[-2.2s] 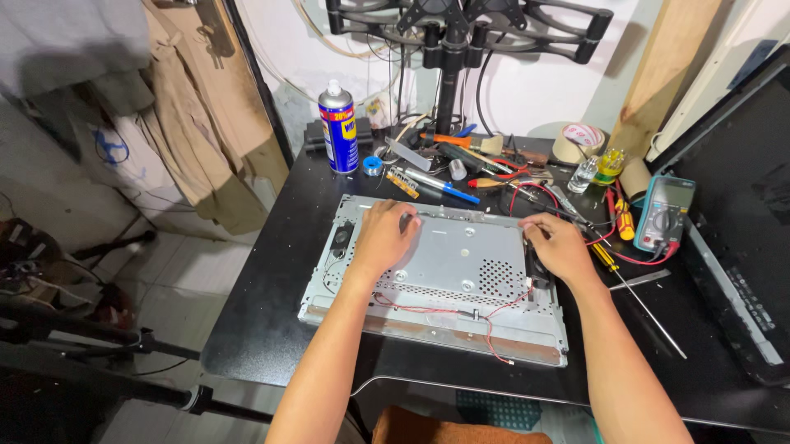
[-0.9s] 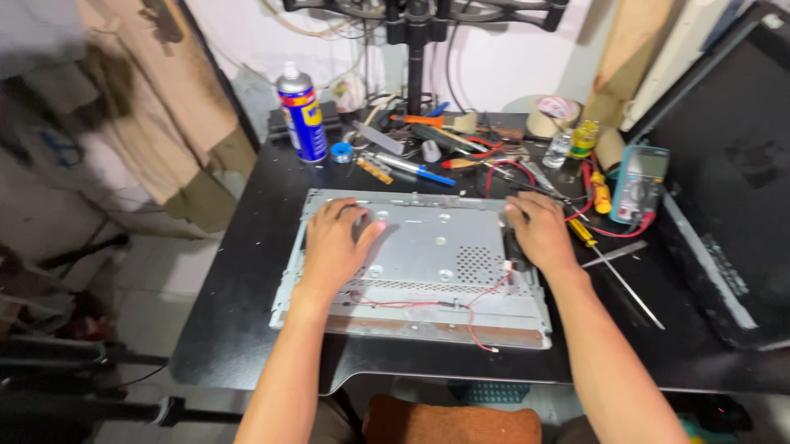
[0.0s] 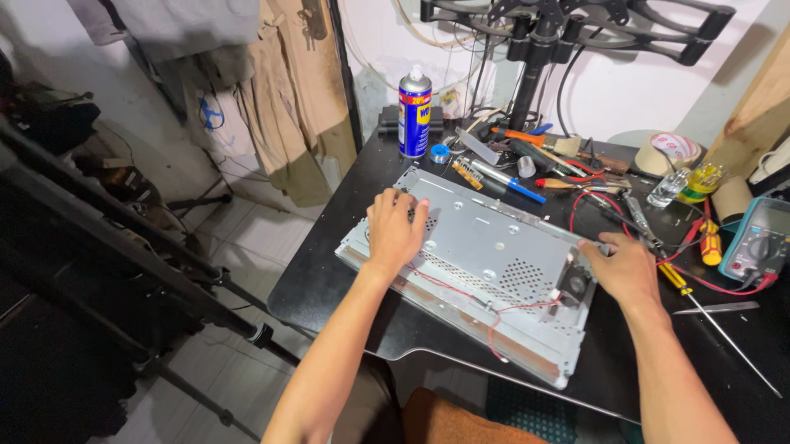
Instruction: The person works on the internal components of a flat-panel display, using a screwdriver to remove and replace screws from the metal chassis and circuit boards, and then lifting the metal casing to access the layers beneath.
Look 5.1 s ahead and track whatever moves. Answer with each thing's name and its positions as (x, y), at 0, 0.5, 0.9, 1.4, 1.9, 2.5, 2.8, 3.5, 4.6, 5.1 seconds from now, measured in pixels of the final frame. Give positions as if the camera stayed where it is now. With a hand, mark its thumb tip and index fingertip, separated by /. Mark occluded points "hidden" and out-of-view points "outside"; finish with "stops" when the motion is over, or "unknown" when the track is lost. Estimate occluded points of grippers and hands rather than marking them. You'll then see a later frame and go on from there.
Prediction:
silver metal display chassis: (469, 269) (454, 259) (453, 254) (449, 253) (442, 252) (428, 250) (421, 249) (426, 246) (439, 254) (441, 255)
red and yellow insulated screwdriver: (710, 231) (710, 231) (710, 231) (710, 231) (710, 231) (710, 231) (710, 231) (703, 245) (656, 335) (651, 338)
yellow and black screwdriver with long steel shaft: (702, 311) (704, 315) (709, 317) (706, 314) (720, 316) (710, 318) (722, 322) stops
left hand: (426, 206)/(415, 204) (402, 192)/(397, 188) (578, 261)/(565, 235) (555, 267)/(552, 256) (556, 260)/(553, 250) (573, 286)/(576, 256) (570, 285)/(573, 257) (573, 281)/(573, 263) (547, 267)/(546, 264) (551, 263)/(548, 260)
right hand: (582, 244)/(605, 236) (591, 268)/(583, 252) (587, 282)/(588, 249) (581, 278)/(588, 248) (583, 281)/(584, 265) (596, 267)/(598, 265) (605, 257)/(606, 255) (680, 262)/(714, 254) (665, 349)/(682, 343) (663, 352)/(679, 345)

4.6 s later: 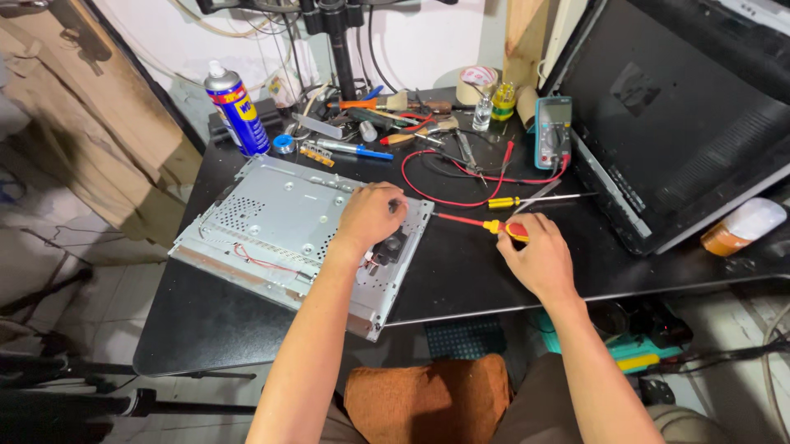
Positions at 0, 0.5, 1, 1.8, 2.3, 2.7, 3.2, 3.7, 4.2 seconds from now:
right hand: (502, 234)/(511, 224) (501, 237)/(510, 227) (503, 239)/(511, 230) (493, 244)/(504, 232) (508, 231)/(510, 227) (515, 223)/(505, 218) (534, 202)/(519, 203) (514, 230)/(519, 209) (514, 224)/(519, 209)

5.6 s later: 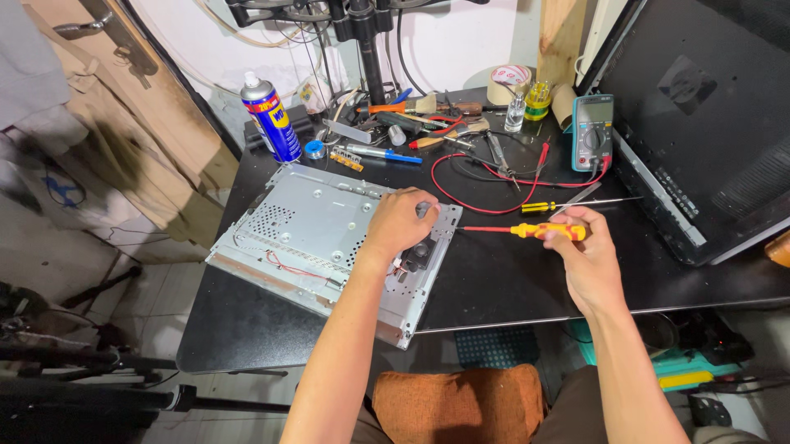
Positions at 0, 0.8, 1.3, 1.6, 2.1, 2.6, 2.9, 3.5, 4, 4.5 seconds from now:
red and yellow insulated screwdriver: (522, 231) (522, 236) (521, 235) (522, 237) (521, 235) (520, 235) (521, 235) (525, 235) (521, 232) (465, 184)
left hand: (436, 208)/(433, 207) (437, 209)/(433, 208) (436, 208)/(433, 207) (437, 209)/(433, 208) (436, 210)/(433, 209) (436, 212)/(433, 210) (436, 211)/(432, 210) (433, 211)/(429, 208) (443, 217)/(444, 205) (401, 184)/(402, 177)
right hand: (555, 233)/(566, 213) (553, 229)/(555, 222) (547, 237)/(562, 220) (557, 229)/(552, 221) (547, 236)/(556, 222) (541, 239)/(553, 224) (544, 240)/(561, 220) (549, 246)/(569, 221) (548, 240)/(558, 224) (494, 184)/(497, 174)

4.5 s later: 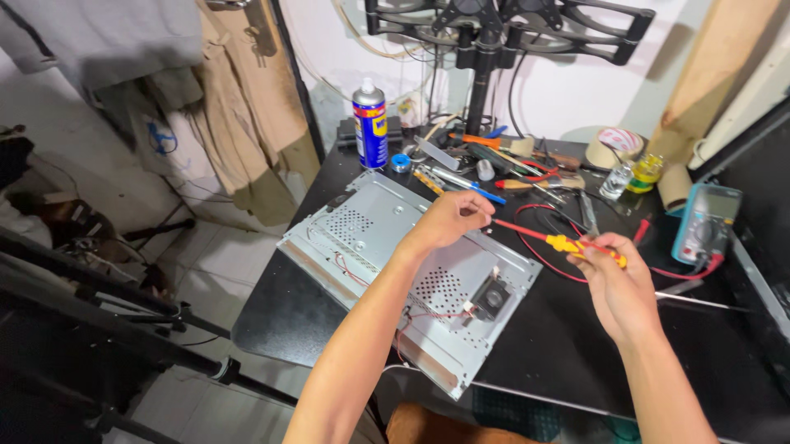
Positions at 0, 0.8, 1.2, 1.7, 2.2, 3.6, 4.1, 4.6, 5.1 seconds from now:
silver metal display chassis: (410, 269) (410, 269) (410, 269) (410, 269) (404, 261) (410, 255) stops
red and yellow insulated screwdriver: (558, 243) (522, 195) (522, 200) (527, 199) (525, 240) (592, 369) (590, 369) (591, 382) (590, 388)
left hand: (488, 223)/(490, 217) (449, 180)/(449, 171) (444, 177)/(453, 177) (475, 207)/(469, 198) (498, 269)/(490, 254) (507, 248)/(497, 235) (507, 253)/(502, 239) (500, 253)/(502, 247) (507, 260)/(505, 246)
right hand: (592, 252)/(598, 243) (546, 200)/(551, 196) (546, 204)/(551, 201) (561, 200)/(552, 199) (545, 253)/(544, 250) (609, 377)/(604, 366) (606, 376)/(603, 366) (607, 372)/(603, 383) (593, 401)/(597, 389)

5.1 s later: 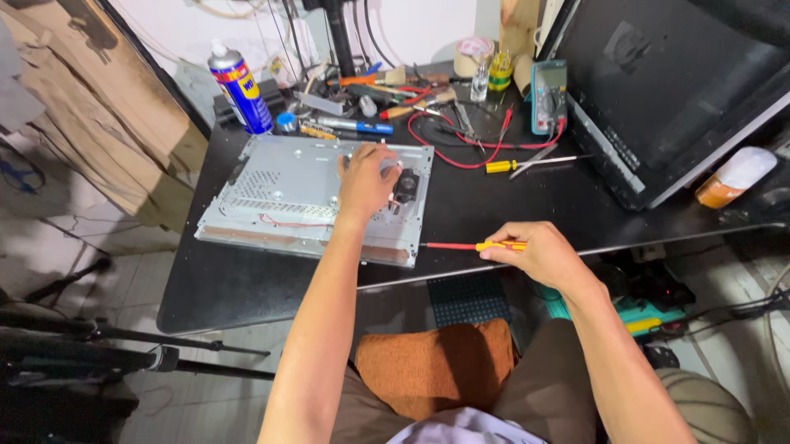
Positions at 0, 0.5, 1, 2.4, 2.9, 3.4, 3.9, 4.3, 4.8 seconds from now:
red and yellow insulated screwdriver: (484, 247) (486, 247) (487, 247) (487, 236) (486, 233) (486, 233) (486, 235) (486, 231) (486, 226)
right hand: (487, 255)/(490, 247) (498, 254)/(506, 237) (507, 245)/(514, 234) (513, 243)/(523, 221) (512, 235)/(511, 212) (511, 223)/(515, 209) (517, 217)/(517, 208) (516, 211)/(510, 209) (517, 206)/(513, 191)

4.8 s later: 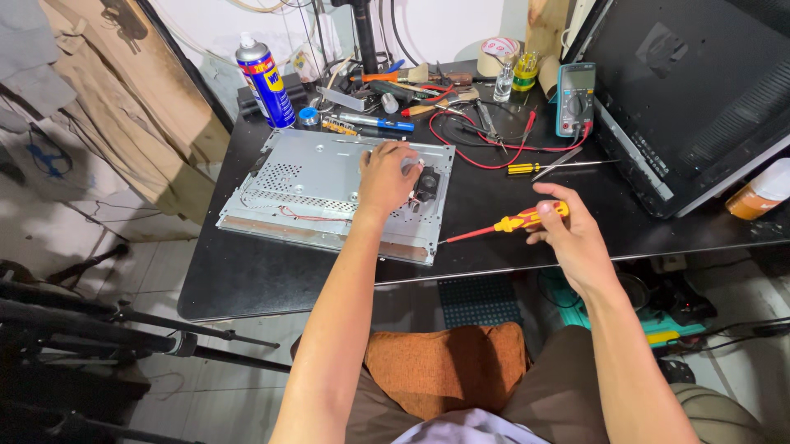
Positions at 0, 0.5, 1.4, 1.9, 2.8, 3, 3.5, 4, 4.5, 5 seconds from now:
right hand: (540, 206)/(535, 190) (539, 213)/(546, 184) (539, 206)/(539, 197) (541, 207)/(541, 198) (541, 207)/(540, 199) (541, 207)/(540, 199) (541, 208)/(539, 199) (538, 209)/(543, 212) (536, 230)/(533, 232) (535, 229)/(539, 217)

